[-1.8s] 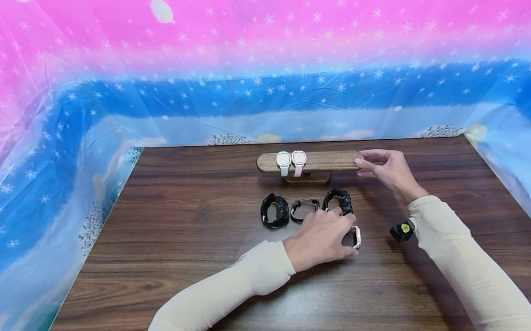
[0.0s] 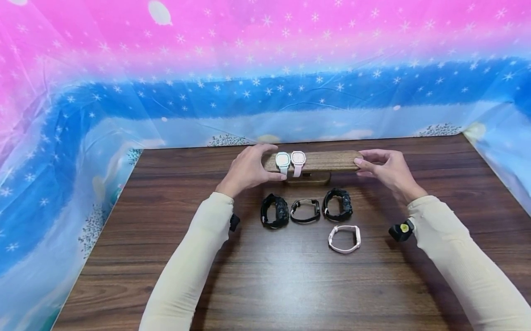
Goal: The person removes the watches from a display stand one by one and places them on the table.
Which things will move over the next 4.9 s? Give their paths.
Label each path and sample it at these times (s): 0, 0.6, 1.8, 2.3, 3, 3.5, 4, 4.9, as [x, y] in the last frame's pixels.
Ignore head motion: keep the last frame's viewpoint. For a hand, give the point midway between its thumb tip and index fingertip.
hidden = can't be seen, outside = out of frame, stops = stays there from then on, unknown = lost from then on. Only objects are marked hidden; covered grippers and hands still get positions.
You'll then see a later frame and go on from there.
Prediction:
mint green watch: [283, 163] [283, 163] [283, 162] [283, 162] [283, 162] [282, 162] [276, 163] [262, 163]
left hand: [276, 163] [278, 163] [279, 164] [277, 165] [279, 164] [278, 164] [272, 165] [259, 165]

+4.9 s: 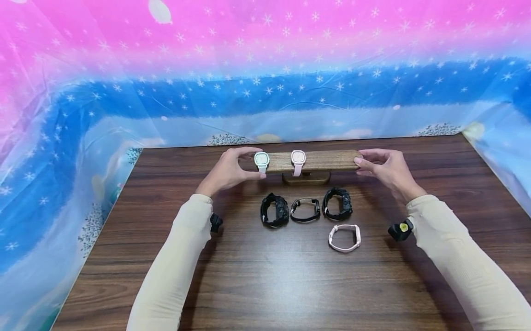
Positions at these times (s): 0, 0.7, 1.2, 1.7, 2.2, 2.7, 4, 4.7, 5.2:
mint green watch: [262, 162] [248, 165] [252, 174] [265, 190] [286, 209] [304, 221] [314, 236] [316, 236] [310, 237]
left hand: [259, 165] [247, 166] [250, 176] [261, 192] [280, 210] [299, 220] [303, 236] stops

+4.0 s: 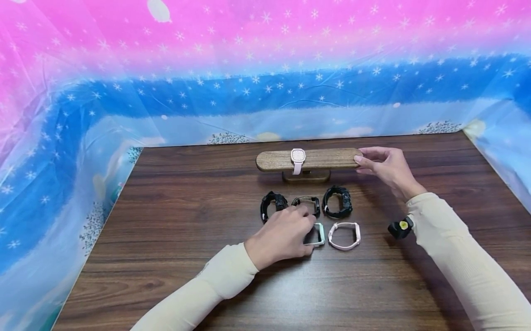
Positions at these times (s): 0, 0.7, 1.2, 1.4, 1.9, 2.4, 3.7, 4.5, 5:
left hand: [303, 234] [305, 235] [306, 233] [307, 221] [292, 176] [286, 157] [295, 163] stops

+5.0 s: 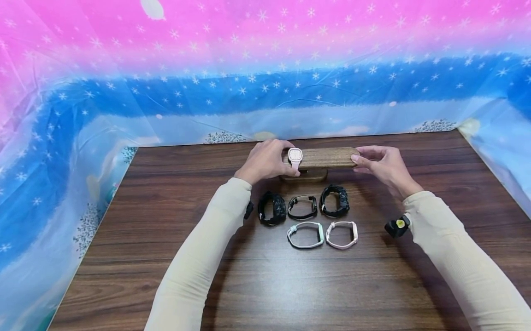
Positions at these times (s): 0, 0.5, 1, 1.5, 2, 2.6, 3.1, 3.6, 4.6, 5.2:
pink square-faced watch: [295, 158] [295, 159] [292, 159] [282, 159] [277, 160] [270, 160] [261, 160] [253, 162] [242, 189] [250, 221]
left hand: [292, 162] [291, 162] [289, 162] [280, 163] [275, 163] [268, 164] [261, 164] [253, 165] [240, 192] [246, 222]

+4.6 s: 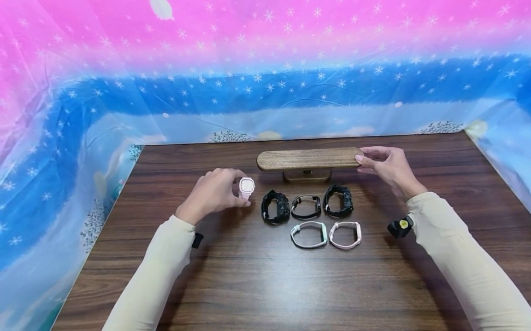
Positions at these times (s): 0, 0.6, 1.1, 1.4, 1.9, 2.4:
pink square-faced watch: [246, 188] [254, 219] [262, 231] [266, 233] [272, 236] [273, 236]
left hand: [244, 190] [250, 221] [256, 233] [262, 235] [269, 239] [268, 242]

